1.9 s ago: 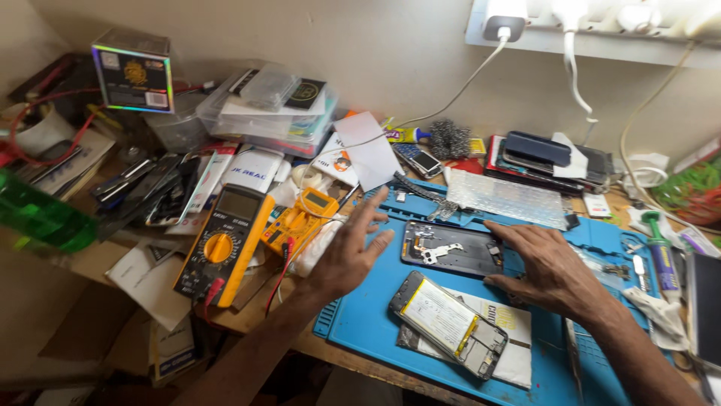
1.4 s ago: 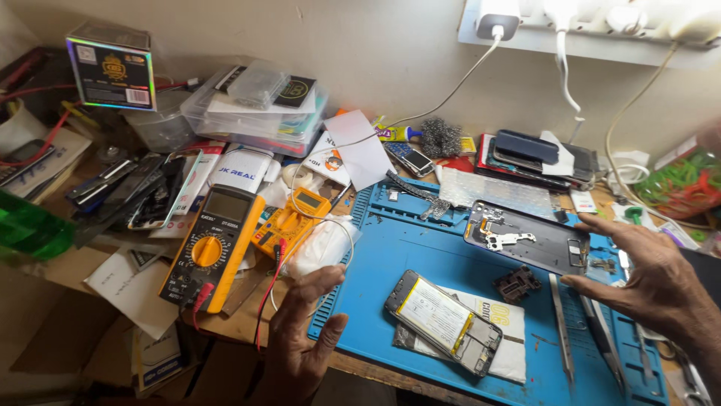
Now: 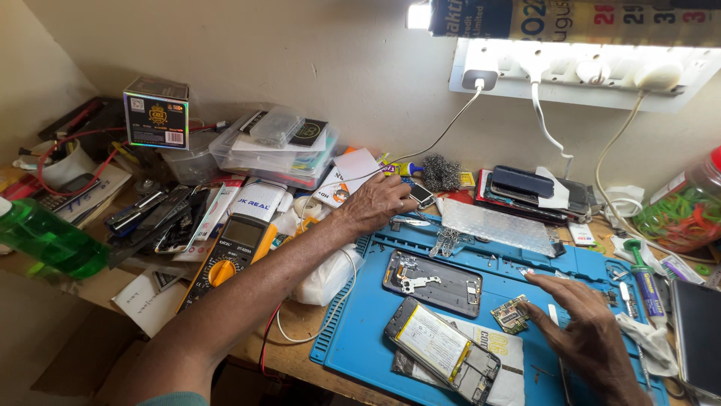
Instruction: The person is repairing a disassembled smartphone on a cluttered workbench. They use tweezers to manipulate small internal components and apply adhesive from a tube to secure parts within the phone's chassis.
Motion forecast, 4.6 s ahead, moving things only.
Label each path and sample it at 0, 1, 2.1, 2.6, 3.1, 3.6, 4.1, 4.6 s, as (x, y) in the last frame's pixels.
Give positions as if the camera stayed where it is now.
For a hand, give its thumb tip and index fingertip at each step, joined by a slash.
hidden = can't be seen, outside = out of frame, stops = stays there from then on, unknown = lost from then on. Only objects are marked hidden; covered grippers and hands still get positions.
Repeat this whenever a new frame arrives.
left hand: (403, 204)/(409, 206) (418, 275)/(422, 278) (438, 374)/(453, 321) stops
right hand: (525, 311)/(532, 276) (508, 341)/(501, 311) (485, 344)/(485, 331) (485, 347)/(485, 333) (480, 325)/(479, 321) (477, 323)/(478, 323) (485, 330)/(481, 323) (483, 343)/(480, 332)

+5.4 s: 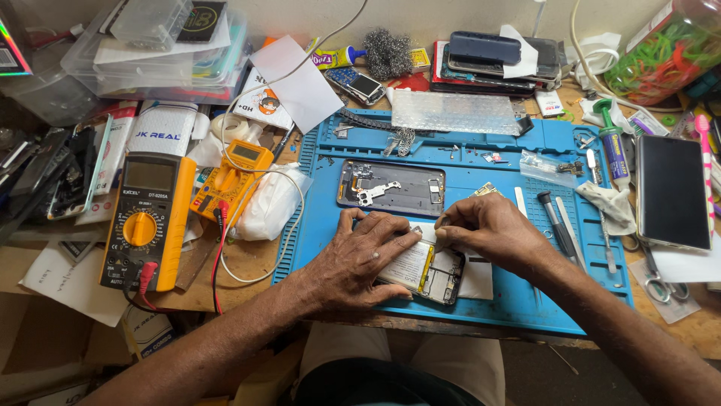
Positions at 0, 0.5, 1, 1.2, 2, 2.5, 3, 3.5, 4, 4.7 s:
left hand: (406, 301)/(415, 236) (405, 302)/(416, 237) (407, 302)/(416, 236) (406, 302)/(417, 236) (411, 298)/(434, 261) (413, 298)/(430, 262) (411, 300)/(430, 263) (409, 300)/(427, 265) (409, 300)/(426, 264) (452, 229)/(452, 213)
right hand: (441, 235)/(442, 235) (455, 253)/(447, 247) (453, 242)/(447, 233) (453, 245)/(448, 236) (456, 252)/(448, 244) (458, 253)/(450, 244) (463, 250)/(450, 242) (460, 244)/(453, 234) (465, 252)/(458, 241) (490, 221)/(487, 212)

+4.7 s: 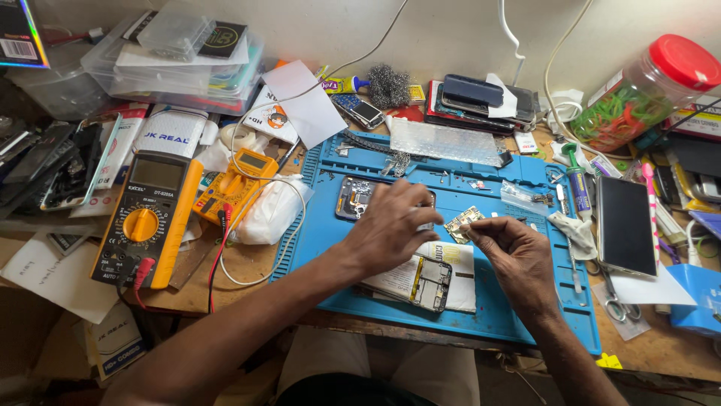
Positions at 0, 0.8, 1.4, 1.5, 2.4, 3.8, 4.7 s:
small clear zip bag: (525, 200) (525, 200) (527, 197) (528, 205) (460, 180) (466, 180) (445, 190)
left hand: (438, 240)/(439, 226) (457, 198)/(465, 201) (453, 194)/(462, 195) (462, 193)/(460, 189) (443, 175)/(452, 167) (449, 174)/(448, 182) (442, 167)/(441, 168)
right hand: (471, 235)/(469, 228) (518, 247)/(514, 233) (529, 226)/(531, 214) (534, 216)/(537, 204) (477, 181)/(474, 171) (487, 169)/(482, 169) (463, 191)/(461, 177)

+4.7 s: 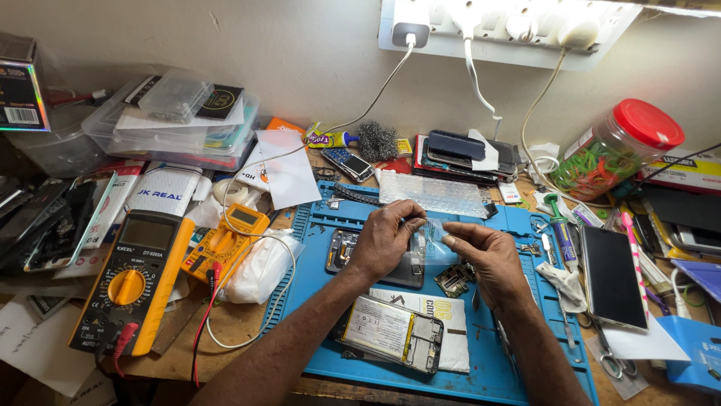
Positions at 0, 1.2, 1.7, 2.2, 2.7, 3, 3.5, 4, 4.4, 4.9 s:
small clear zip bag: (430, 242) (437, 233) (401, 238) (398, 268) (398, 266) hidden hidden hidden hidden hidden
tiny phone flex cable: hidden (439, 235) (457, 230) (442, 231) (437, 236) (434, 232) stops
left hand: (426, 221)/(425, 222) (426, 237)/(426, 232) (395, 225)/(394, 212) (431, 226)/(429, 246) (432, 236)/(428, 246) (430, 233)/(425, 241) (426, 231)/(422, 242) (423, 230)/(420, 241) (426, 227)/(422, 228) (427, 241)/(423, 242)
right hand: (448, 243)/(445, 229) (447, 241)/(440, 233) (467, 224)/(463, 222) (463, 235)/(458, 227) (457, 238)/(449, 228) (453, 235)/(447, 228) (453, 233)/(447, 228) (442, 239)/(443, 228) (443, 240)/(441, 234) (445, 239)/(442, 223)

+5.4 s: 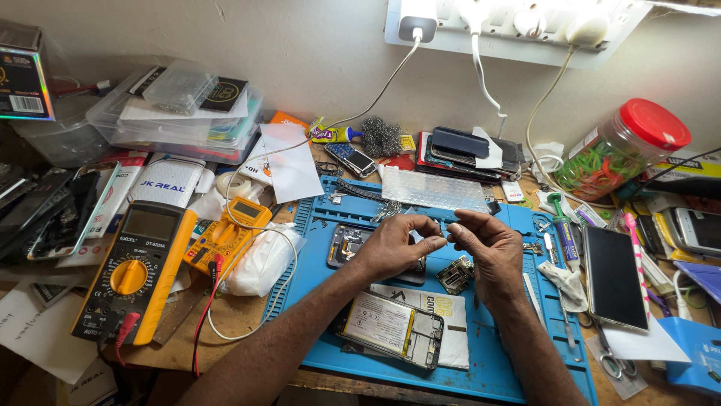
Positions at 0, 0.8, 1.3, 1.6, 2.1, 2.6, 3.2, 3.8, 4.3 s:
yellow adhesive tube: (331, 134) (331, 134) (331, 134) (331, 134) (331, 134) (342, 146) (359, 164) outside outside
blue tube cap: (357, 133) (357, 133) (357, 133) (357, 133) (357, 133) (357, 137) (357, 143) outside outside
tiny phone flex cable: (442, 227) (433, 238) (452, 225) (451, 295) hidden hidden hidden hidden hidden
left hand: (442, 241)/(437, 240) (427, 242)/(424, 236) (410, 297)/(412, 271) (394, 365)/(422, 314) (391, 308)/(408, 275) (328, 154)/(345, 137) (352, 167)/(353, 151) outside outside
right hand: (456, 232)/(457, 215) (438, 241)/(441, 236) (458, 235)/(457, 235) (461, 298)/(466, 299) (497, 294)/(504, 287) unknown

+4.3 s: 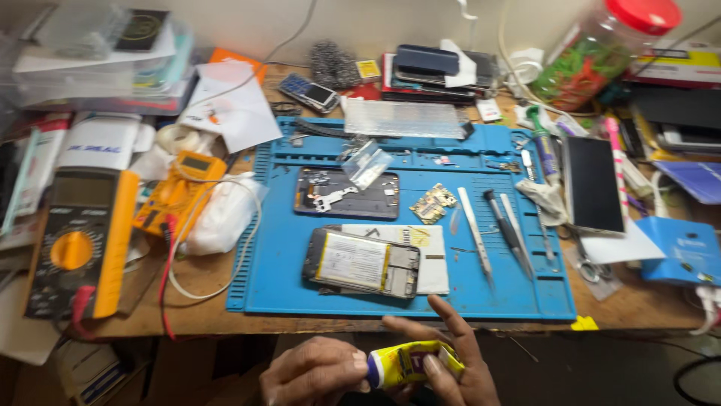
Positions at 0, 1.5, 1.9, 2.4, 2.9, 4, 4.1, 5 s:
yellow adhesive tube: (415, 362) (468, 338) (432, 251) (423, 254) (424, 255) (426, 251) stops
blue tube cap: (365, 372) (355, 323) (364, 296) (363, 295) (366, 295) (367, 293) stops
left hand: (371, 387)/(366, 371) (362, 324)/(353, 318) (371, 299)/(361, 285) (370, 298)/(361, 280) (368, 299)/(362, 283) (373, 297)/(365, 279) (373, 297)/(365, 280) (373, 296)/(372, 266)
right hand: (432, 350)/(435, 302) (428, 328)/(433, 301) (421, 259)/(421, 236) (416, 260)/(416, 237) (417, 260)/(417, 241) (415, 253)/(418, 236) stops

